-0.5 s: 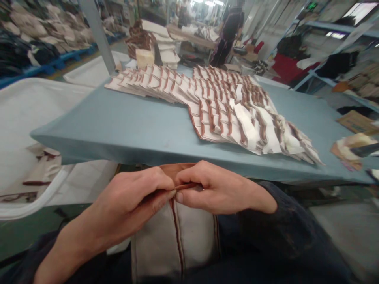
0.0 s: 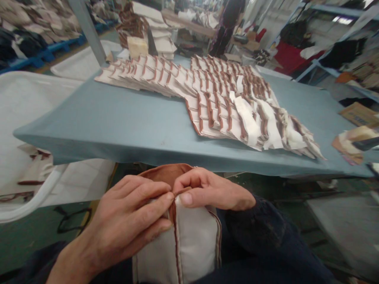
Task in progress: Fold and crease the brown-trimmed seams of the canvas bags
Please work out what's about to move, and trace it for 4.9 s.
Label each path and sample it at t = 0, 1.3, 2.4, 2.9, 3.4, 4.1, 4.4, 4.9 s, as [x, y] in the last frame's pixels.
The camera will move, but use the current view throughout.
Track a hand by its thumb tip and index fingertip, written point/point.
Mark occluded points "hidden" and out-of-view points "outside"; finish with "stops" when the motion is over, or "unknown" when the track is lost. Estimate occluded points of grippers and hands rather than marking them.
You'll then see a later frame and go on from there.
cream canvas bag with brown trim: [179, 225] [161, 247] [164, 250] [165, 254] [186, 244] [187, 231] [183, 232] [177, 232]
left hand: [165, 215]/[173, 203] [163, 209]/[144, 229] [154, 221]/[141, 245] [171, 219]/[140, 240] [147, 236]/[120, 275] [182, 206]/[172, 200] [171, 199]/[164, 208] [160, 195]/[163, 206]
right hand: [171, 209]/[178, 208] [164, 219]/[179, 222] [169, 219]/[177, 232] [175, 223]/[184, 232] [184, 214]/[188, 196] [171, 217]/[190, 210] [167, 211]/[190, 207] [164, 214]/[184, 205]

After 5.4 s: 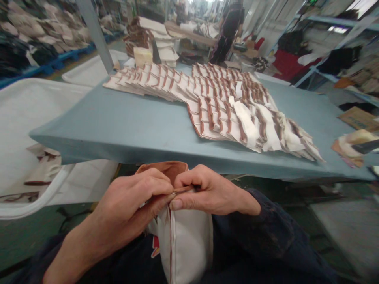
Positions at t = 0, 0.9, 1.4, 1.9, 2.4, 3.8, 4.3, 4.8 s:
cream canvas bag with brown trim: [184, 225] [183, 225] [183, 225] [182, 221] [182, 222] [181, 229] [181, 226] [171, 218]
left hand: [167, 189]/[170, 201] [159, 199]/[174, 182] [174, 185]/[164, 213] [171, 194]/[156, 215] [177, 195]/[158, 213] [174, 223]/[153, 243] [207, 216]/[152, 242] [140, 188]/[128, 212]
right hand: [163, 216]/[191, 205] [170, 205]/[196, 203] [173, 203]/[194, 211] [165, 211]/[188, 210] [178, 202]/[189, 213] [173, 217]/[190, 221] [160, 203]/[166, 216] [187, 172]/[188, 179]

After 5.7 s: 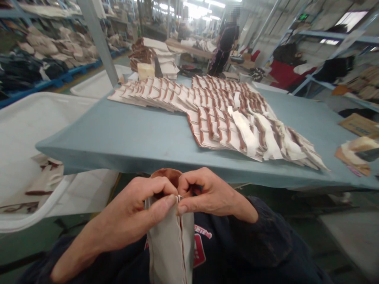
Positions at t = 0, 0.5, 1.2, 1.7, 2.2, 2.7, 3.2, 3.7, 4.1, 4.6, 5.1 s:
cream canvas bag with brown trim: [172, 227] [168, 231] [166, 236] [166, 239] [166, 238] [166, 239] [166, 239] [165, 240] [165, 238] [164, 238] [165, 235]
left hand: [170, 197]/[169, 213] [168, 194]/[164, 212] [168, 195]/[162, 211] [177, 199]/[159, 210] [176, 200]/[162, 212] [174, 201]/[163, 214] [173, 201]/[163, 213] [172, 199]/[163, 211] [166, 199]/[161, 206] [164, 199]/[160, 207] [162, 207]/[158, 217]
right hand: [170, 217]/[187, 204] [169, 206]/[180, 204] [167, 207]/[177, 205] [165, 209]/[176, 204] [166, 207]/[177, 205] [165, 208]/[176, 205] [164, 209]/[175, 205] [164, 205]/[176, 204] [162, 201]/[171, 206] [159, 204]/[168, 207] [160, 209]/[171, 210]

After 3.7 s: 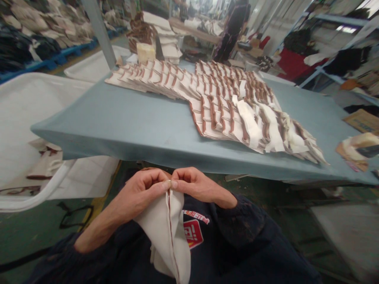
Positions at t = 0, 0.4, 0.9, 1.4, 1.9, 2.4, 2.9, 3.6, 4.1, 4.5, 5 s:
cream canvas bag with brown trim: [166, 222] [165, 221] [164, 221] [165, 218] [172, 213] [177, 215] [173, 217] [171, 221] [167, 221] stops
left hand: [173, 184]/[164, 195] [166, 185]/[161, 192] [164, 185]/[160, 192] [162, 192]/[158, 201] [173, 191]/[167, 201] [177, 189]/[173, 198] [173, 190]/[168, 201] [165, 188]/[160, 202] [168, 188]/[159, 200] [164, 192]/[156, 205] [165, 187]/[160, 198]
right hand: [166, 189]/[177, 189] [163, 186]/[171, 192] [160, 189]/[168, 193] [161, 194]/[171, 195] [171, 195]/[181, 192] [171, 195]/[186, 193] [173, 189]/[186, 196] [172, 188]/[181, 195] [169, 190]/[180, 197] [163, 196]/[173, 200] [163, 191]/[175, 195]

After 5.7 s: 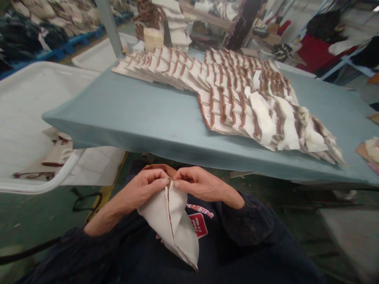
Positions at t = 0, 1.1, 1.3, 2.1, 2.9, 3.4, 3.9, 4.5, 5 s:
left hand: [173, 182]/[164, 190] [174, 183]/[164, 194] [174, 184]/[164, 194] [174, 186]/[165, 195] [176, 188]/[167, 196] [176, 188]/[166, 196] [175, 188]/[165, 196] [176, 188]/[167, 197] [176, 190]/[167, 199]
right hand: [171, 184]/[178, 190] [170, 188]/[181, 192] [170, 189]/[179, 192] [169, 190]/[179, 195] [170, 192]/[179, 197] [169, 192]/[178, 196] [169, 192]/[179, 197] stops

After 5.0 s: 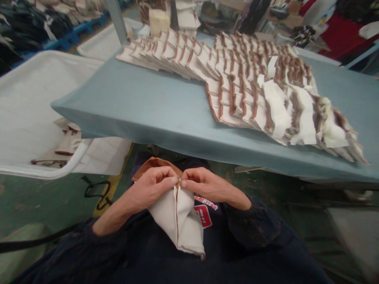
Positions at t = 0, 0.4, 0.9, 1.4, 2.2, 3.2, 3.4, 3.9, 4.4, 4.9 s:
cream canvas bag with brown trim: [175, 207] [175, 207] [176, 205] [177, 202] [180, 198] [176, 201] stops
left hand: [182, 181]/[173, 189] [181, 181]/[173, 188] [181, 178]/[171, 188] [183, 175]/[171, 186] [186, 172]/[174, 183] [182, 173]/[174, 182] stops
right hand: [174, 185]/[186, 189] [175, 185]/[185, 190] [176, 183]/[184, 189] [179, 180]/[187, 187] [181, 176]/[187, 184] [176, 179]/[183, 184] [175, 176]/[183, 183] [175, 175]/[183, 183] [175, 176]/[183, 184] [175, 178]/[182, 185]

